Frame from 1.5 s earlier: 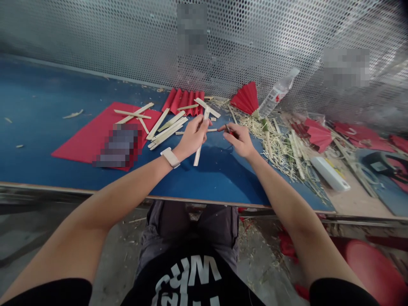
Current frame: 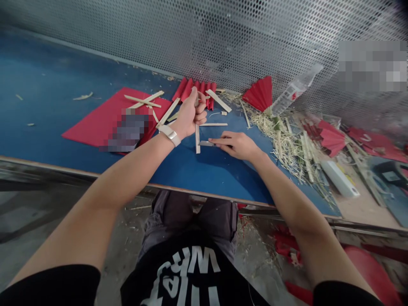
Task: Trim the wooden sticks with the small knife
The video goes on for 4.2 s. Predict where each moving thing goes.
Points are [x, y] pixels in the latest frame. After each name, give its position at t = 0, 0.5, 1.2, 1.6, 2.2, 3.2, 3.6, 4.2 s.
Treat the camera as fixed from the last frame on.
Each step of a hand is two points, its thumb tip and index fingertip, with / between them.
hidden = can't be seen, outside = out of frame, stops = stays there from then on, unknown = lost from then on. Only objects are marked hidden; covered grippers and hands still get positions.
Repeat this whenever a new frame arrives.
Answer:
left hand: [201, 76]/[201, 103] [204, 79]/[205, 102] [201, 77]/[206, 102] [200, 78]/[203, 102] [197, 82]/[202, 100] stops
right hand: [218, 144]/[207, 141] [215, 150]/[206, 146] [216, 148]/[207, 145] [216, 151]/[206, 149] [215, 148]/[206, 145] stops

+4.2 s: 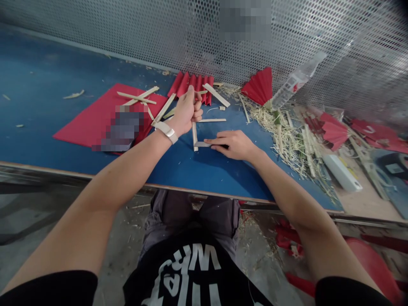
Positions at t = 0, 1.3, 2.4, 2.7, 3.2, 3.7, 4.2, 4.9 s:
flat wooden stick: [194, 125] [193, 125] [193, 124] [193, 125] [195, 125] [199, 118] [205, 108] [205, 124]
small red-handled knife: [212, 145] [210, 147] [212, 148] [211, 147] [218, 136] [240, 112] [252, 103] [248, 105]
right hand: [212, 145]/[203, 142] [211, 148]/[200, 145] [211, 148]/[200, 147] [211, 148]/[199, 145] [217, 138]/[208, 132] [235, 112]/[229, 106] [243, 108]/[241, 105] [243, 108]/[237, 106]

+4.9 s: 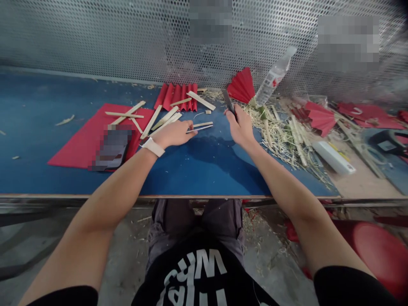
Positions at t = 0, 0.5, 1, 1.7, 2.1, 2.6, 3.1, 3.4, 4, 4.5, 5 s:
flat wooden stick: [193, 130] [197, 115] [195, 122] [194, 126] [194, 126] [198, 126] [197, 126] [198, 125] [198, 122] [199, 126] [196, 123]
small red-handled knife: [231, 106] [220, 115] [223, 111] [218, 117] [220, 113] [226, 109] [217, 117] [218, 113] [217, 111] [234, 105] [222, 115]
left hand: [193, 135]/[190, 133] [204, 118]/[199, 119] [201, 111]/[202, 119] [206, 111]/[204, 122] [207, 111]/[204, 122] [207, 116]/[205, 123] [207, 115]/[204, 124] [208, 112]/[204, 123] [208, 114]/[205, 123] [208, 117]/[206, 124] [204, 115]/[203, 121]
right hand: [225, 110]/[222, 108] [216, 120]/[216, 113] [220, 115]/[219, 113] [216, 120]/[214, 119] [223, 109]/[224, 115] [224, 109]/[224, 115] [213, 118]/[214, 120] [213, 114]/[216, 119] [222, 102]/[224, 113] [231, 104]/[232, 114] [219, 117]/[224, 123]

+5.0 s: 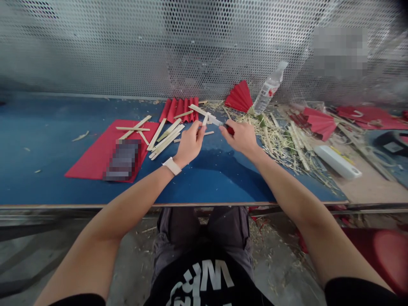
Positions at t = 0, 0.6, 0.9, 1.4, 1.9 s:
flat wooden stick: [199, 133] [200, 133] [199, 132] [201, 134] [207, 138]
small red-handled knife: [222, 125] [223, 125] [221, 124] [234, 115] [231, 122]
left hand: [206, 125]/[205, 131] [205, 124]/[205, 132] [204, 123]/[204, 131] [206, 128]/[206, 134] [211, 135]/[210, 140]
right hand: [220, 127]/[226, 132] [219, 126]/[225, 131] [217, 123]/[223, 131] [231, 116]/[235, 125] [219, 125]/[220, 126]

